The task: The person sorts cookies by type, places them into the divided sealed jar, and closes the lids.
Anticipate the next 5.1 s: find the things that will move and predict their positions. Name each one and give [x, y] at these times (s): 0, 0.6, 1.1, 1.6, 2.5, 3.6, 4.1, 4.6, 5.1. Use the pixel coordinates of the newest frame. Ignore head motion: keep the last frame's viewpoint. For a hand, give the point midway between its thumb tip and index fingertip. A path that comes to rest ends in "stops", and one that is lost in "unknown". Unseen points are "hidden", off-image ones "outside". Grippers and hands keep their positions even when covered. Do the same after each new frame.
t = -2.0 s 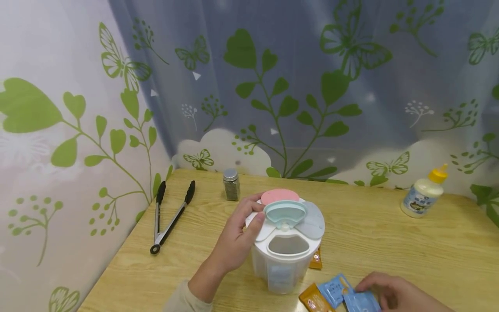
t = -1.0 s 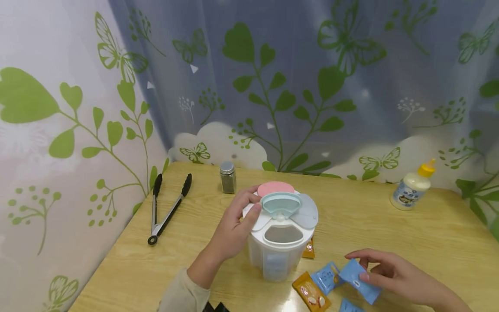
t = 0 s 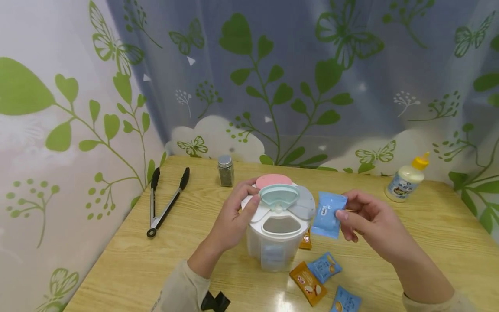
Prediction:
blue cookie packet: [330, 215] [292, 215] [287, 211] [280, 232] hidden hidden hidden hidden hidden
blue cookie packet: [345, 302] [345, 302] [345, 302] [345, 302] [345, 302] [347, 297] [349, 286] [349, 260] [337, 229]
right hand: [334, 209] [302, 210] [297, 207] [299, 212] [335, 245] [333, 291] [333, 270] [335, 241] [330, 214]

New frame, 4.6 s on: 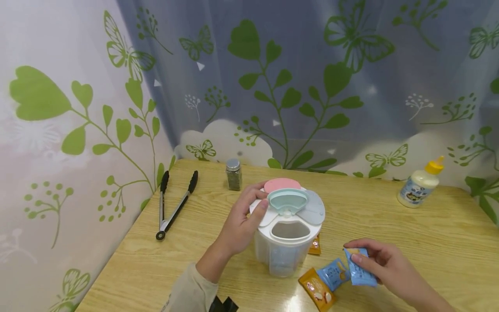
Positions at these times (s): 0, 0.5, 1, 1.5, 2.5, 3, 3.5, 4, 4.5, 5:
blue cookie packet: [361, 267] [348, 235] [315, 210] [299, 218] hidden hidden hidden hidden hidden hidden
blue cookie packet: [334, 274] [334, 274] [334, 274] [334, 274] [334, 274] [334, 274] [333, 274] [337, 270] [345, 259] [346, 250]
right hand: [345, 246] [340, 218] [315, 199] [298, 208] [327, 221] [331, 247] [330, 259] [329, 262] [336, 253] [338, 240]

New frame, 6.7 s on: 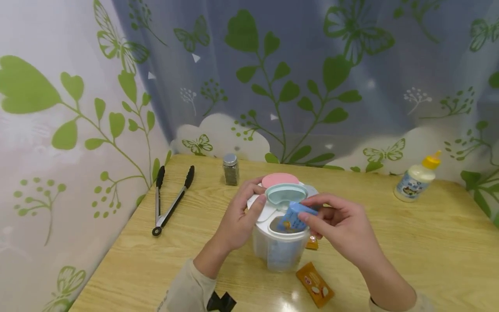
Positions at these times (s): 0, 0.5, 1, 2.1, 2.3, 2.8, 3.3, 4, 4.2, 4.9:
blue cookie packet: [297, 218] [282, 227] [282, 227] hidden hidden hidden hidden hidden hidden hidden
left hand: [267, 196] [267, 196] [266, 195] [274, 207] [274, 208] [272, 203] [259, 190] [265, 196] [265, 196] [276, 216]
right hand: [301, 209] [301, 212] [297, 216] [296, 204] [296, 207] [302, 204] [312, 208] [302, 208] [302, 211] [298, 212]

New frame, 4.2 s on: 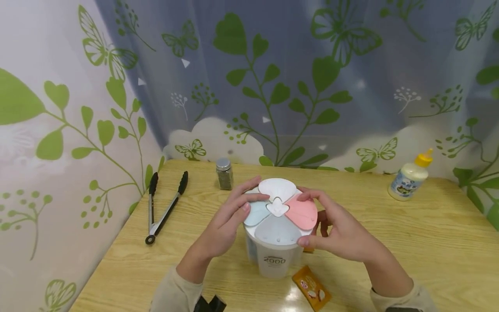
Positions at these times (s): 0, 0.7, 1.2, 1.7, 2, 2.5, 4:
orange cookie packet: [309, 249] [309, 249] [309, 249] [309, 249] [309, 249] [309, 249] [319, 224]
left hand: [258, 200] [269, 221] [267, 211] [261, 204] stops
right hand: [295, 215] [291, 215] [292, 209] [294, 202] [302, 200] [310, 209] [313, 216]

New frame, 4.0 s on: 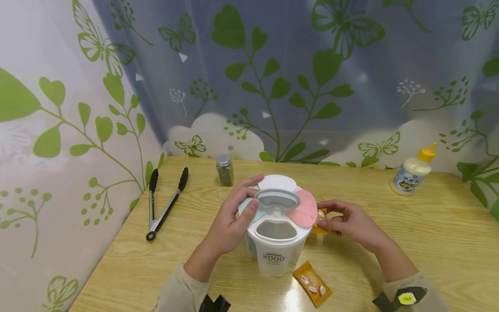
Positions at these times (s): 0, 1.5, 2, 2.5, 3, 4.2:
orange cookie packet: [320, 221] [306, 206] [286, 211] hidden hidden hidden
right hand: [314, 212] [308, 197] [296, 204] [299, 211] [317, 228] [307, 268]

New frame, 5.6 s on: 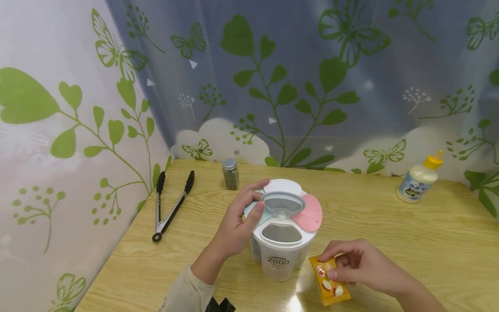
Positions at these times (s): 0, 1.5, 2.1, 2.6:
orange cookie packet: [330, 279] [294, 214] hidden hidden
right hand: [323, 261] [299, 199] [304, 201] unknown

